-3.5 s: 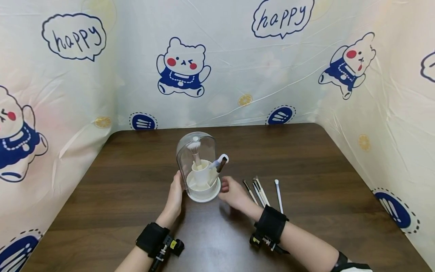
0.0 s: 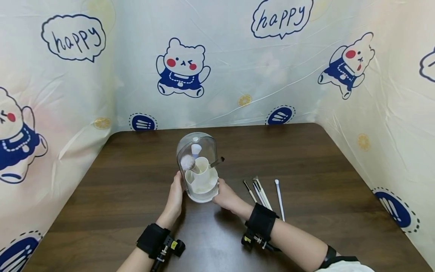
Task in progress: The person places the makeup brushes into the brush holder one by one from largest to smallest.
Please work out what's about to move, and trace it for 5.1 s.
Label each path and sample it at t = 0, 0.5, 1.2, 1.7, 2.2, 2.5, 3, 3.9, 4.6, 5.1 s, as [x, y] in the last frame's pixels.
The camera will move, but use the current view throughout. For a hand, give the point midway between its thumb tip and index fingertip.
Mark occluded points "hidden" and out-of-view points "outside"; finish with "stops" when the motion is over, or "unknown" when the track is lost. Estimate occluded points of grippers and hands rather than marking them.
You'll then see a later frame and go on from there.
small lavender makeup brush: [280, 201] [280, 201] [280, 201] [280, 201] [279, 204] [279, 203] [273, 184] [217, 163] [213, 167] [211, 167]
right hand: [207, 190] [208, 186] [238, 174] [271, 179] [271, 186] [272, 186] [270, 166] [212, 149] [207, 157] [205, 161]

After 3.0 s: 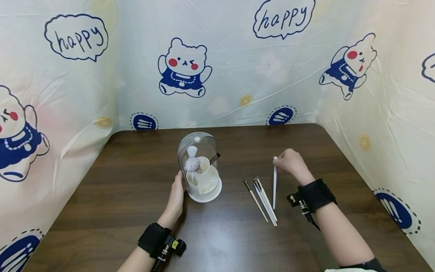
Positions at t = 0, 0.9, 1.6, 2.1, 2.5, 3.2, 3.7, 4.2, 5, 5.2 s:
small lavender makeup brush: [275, 184] [219, 162] [215, 165] [213, 166] [212, 165] [210, 161] stops
cream makeup brush with dark tip: [268, 200] [268, 200] [268, 200] [268, 200] [268, 200] [268, 200] [268, 200] [268, 200] [274, 195] [271, 187]
right hand: [271, 166] [213, 149] [208, 157] [206, 161] [204, 162] [211, 165] [244, 165] [256, 182] [261, 176] [259, 167]

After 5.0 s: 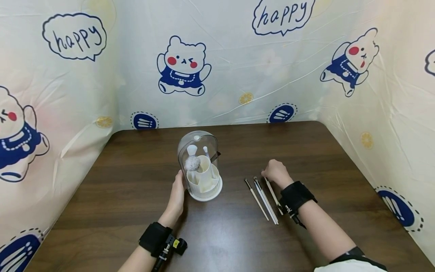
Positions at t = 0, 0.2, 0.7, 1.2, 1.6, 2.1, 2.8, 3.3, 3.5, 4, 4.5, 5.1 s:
cream makeup brush with dark tip: [273, 194] [270, 186] [240, 157] [217, 162] [216, 168] [213, 168] stops
right hand: [261, 175] [259, 165] [231, 140] [212, 147] [210, 155] [205, 158] [205, 160] [206, 162] [212, 160] [242, 161] [252, 179] [252, 183]

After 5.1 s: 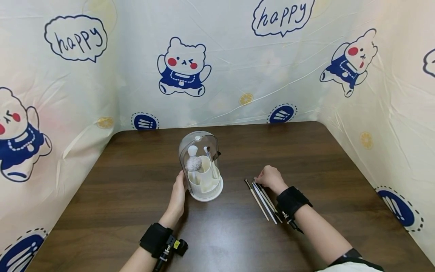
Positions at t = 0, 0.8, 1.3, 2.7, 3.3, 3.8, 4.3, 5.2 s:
pinkish-brown makeup brush: [267, 196] [266, 181] [235, 149] [213, 160] stops
right hand: [252, 183] [254, 159] [232, 135] [207, 156] [204, 156] [203, 155] [204, 157] [213, 187]

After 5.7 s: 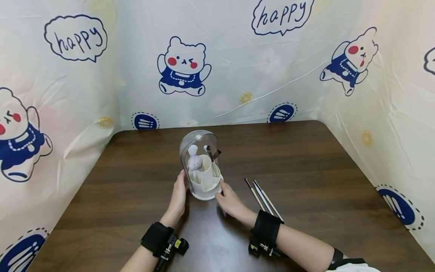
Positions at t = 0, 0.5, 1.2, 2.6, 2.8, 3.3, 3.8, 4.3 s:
right hand: [213, 186] [212, 184] [213, 182] [211, 184] [210, 184] [210, 183] [218, 178] [241, 173]

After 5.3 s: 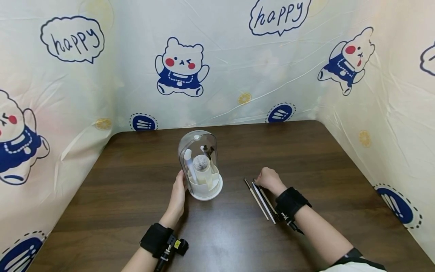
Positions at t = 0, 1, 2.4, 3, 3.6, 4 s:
thin beige makeup brush: [268, 202] [243, 162] [213, 163] stops
right hand: [253, 183] [234, 142] [207, 154] [203, 154] [213, 156] [231, 165]

